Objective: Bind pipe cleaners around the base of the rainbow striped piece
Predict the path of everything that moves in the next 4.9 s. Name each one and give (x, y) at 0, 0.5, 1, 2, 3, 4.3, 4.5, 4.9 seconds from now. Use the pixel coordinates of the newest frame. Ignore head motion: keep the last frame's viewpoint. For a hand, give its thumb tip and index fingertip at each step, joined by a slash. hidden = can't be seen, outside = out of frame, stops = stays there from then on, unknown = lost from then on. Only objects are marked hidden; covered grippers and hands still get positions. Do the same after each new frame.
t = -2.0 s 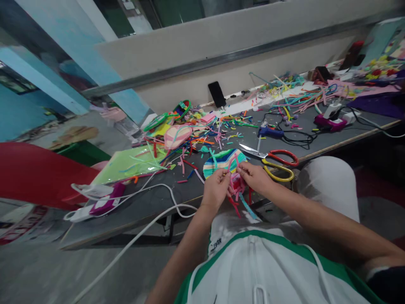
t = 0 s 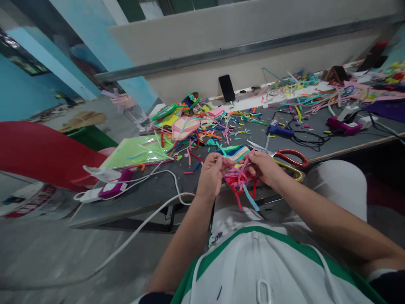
rainbow striped pipe cleaner piece: (234, 161) (231, 162) (231, 162) (231, 162) (245, 165) (237, 173) (238, 174) (240, 172)
long pink pipe cleaner: (239, 172) (239, 179) (235, 179) (231, 182) (239, 201) (240, 201) (240, 200) (246, 199)
left hand: (223, 157)/(222, 158) (214, 162)/(213, 163) (211, 165)/(208, 165) (212, 199)/(203, 191) (244, 213)/(243, 216) (229, 195)/(227, 196) (233, 196)/(231, 195) (213, 183)/(222, 184)
right hand: (248, 154)/(246, 159) (251, 156)/(251, 161) (251, 160)/(252, 166) (257, 190)/(259, 187) (279, 181)/(261, 186) (263, 181)/(255, 184) (261, 187)/(254, 184) (264, 184)/(259, 182)

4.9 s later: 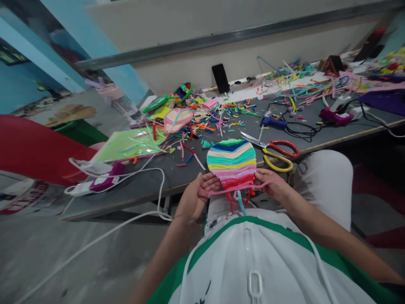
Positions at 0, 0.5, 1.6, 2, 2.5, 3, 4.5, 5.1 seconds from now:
rainbow striped pipe cleaner piece: (232, 163) (234, 164) (230, 166) (229, 166) (231, 168) (231, 168) (226, 171) (225, 171)
long pink pipe cleaner: (238, 188) (239, 189) (241, 191) (242, 191) (243, 193) (242, 193) (240, 198) (238, 197)
left hand: (205, 173)/(215, 174) (219, 173)/(218, 176) (223, 178)/(221, 172) (220, 179)/(220, 175) (221, 181)/(221, 175) (223, 186)/(222, 177) (223, 191)/(215, 178) (212, 183)/(215, 179)
right hand: (256, 174)/(250, 172) (258, 169)/(252, 170) (252, 169)/(251, 174) (253, 169)/(249, 172) (251, 172)/(249, 171) (249, 172)/(247, 170) (243, 194)/(239, 185) (247, 184)/(242, 179)

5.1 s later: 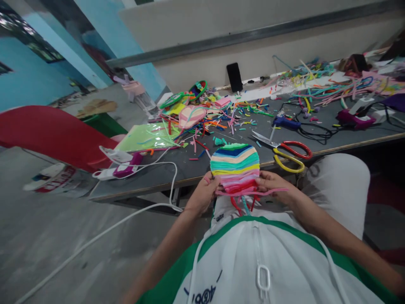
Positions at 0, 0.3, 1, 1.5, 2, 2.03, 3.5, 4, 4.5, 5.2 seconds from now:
rainbow striped pipe cleaner piece: (235, 167) (236, 167) (243, 160) (239, 162) stops
long pink pipe cleaner: (247, 193) (247, 192) (245, 184) (241, 187) stops
left hand: (223, 177)/(225, 174) (226, 176)/(226, 174) (220, 184)/(229, 181) (240, 187)/(242, 185) (238, 187)/(241, 184) (238, 187)/(241, 184) (243, 187)/(244, 185) (243, 186)/(245, 189) (246, 187)/(249, 187) (245, 191)/(244, 189)
right hand: (257, 181)/(251, 176) (255, 172)/(251, 175) (261, 167)/(257, 168) (257, 170)/(255, 173) (261, 199)/(258, 192) (260, 197)/(258, 192) (252, 188)/(252, 190) (249, 189)/(249, 193) stops

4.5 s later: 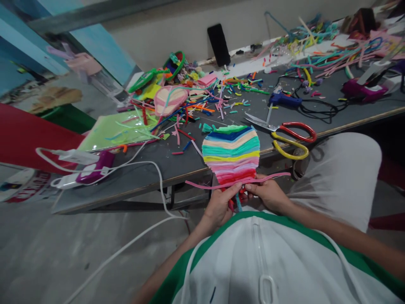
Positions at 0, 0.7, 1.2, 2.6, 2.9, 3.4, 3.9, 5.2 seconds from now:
left hand: (242, 183)/(246, 182) (241, 188)/(240, 185) (229, 186)/(239, 184) (246, 187)/(246, 184) (227, 183)/(241, 180) (244, 183)/(248, 179) (235, 176)/(247, 175) (244, 182)/(248, 181)
right hand: (245, 187)/(244, 185) (246, 186)/(247, 187) (247, 185)/(245, 184) (256, 175)/(255, 181) (255, 175)/(255, 182) (253, 176)/(254, 182) (255, 174)/(258, 184) (252, 179)/(251, 185)

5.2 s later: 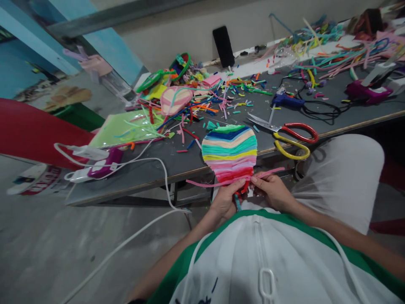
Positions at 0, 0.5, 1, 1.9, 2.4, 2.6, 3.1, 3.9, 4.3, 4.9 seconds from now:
left hand: (246, 180)/(249, 179) (242, 180)/(243, 183) (242, 180)/(245, 183) (239, 178)/(246, 175) (226, 194)/(225, 194) (237, 189)/(241, 184) (242, 183)/(244, 185) (229, 173)/(228, 175) (228, 173)/(228, 174) (223, 175)/(222, 176)
right hand: (253, 178)/(253, 183) (290, 168)/(282, 165) (261, 183)/(260, 186) (251, 182)/(253, 169) (252, 182)/(251, 160) (251, 182)/(250, 162) (249, 182)/(244, 176) (245, 182)/(251, 185) (245, 187)/(246, 185) (243, 174)/(246, 186)

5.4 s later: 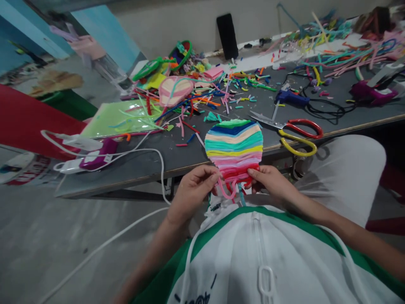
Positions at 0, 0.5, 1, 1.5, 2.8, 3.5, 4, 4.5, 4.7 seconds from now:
left hand: (220, 177)/(221, 177) (213, 181)/(217, 179) (234, 184)/(234, 187) (238, 182)/(236, 182) (231, 181)/(233, 179) (215, 189)/(216, 180) (236, 180)/(237, 180) (237, 178)/(239, 174) (231, 179)/(234, 176)
right hand: (247, 170)/(249, 181) (249, 173)/(251, 181) (248, 186)/(245, 182) (252, 185)/(247, 175) (253, 178)/(250, 172) (252, 176)/(249, 172) (253, 183)/(251, 172) (252, 181)/(250, 180) (252, 181)/(250, 182)

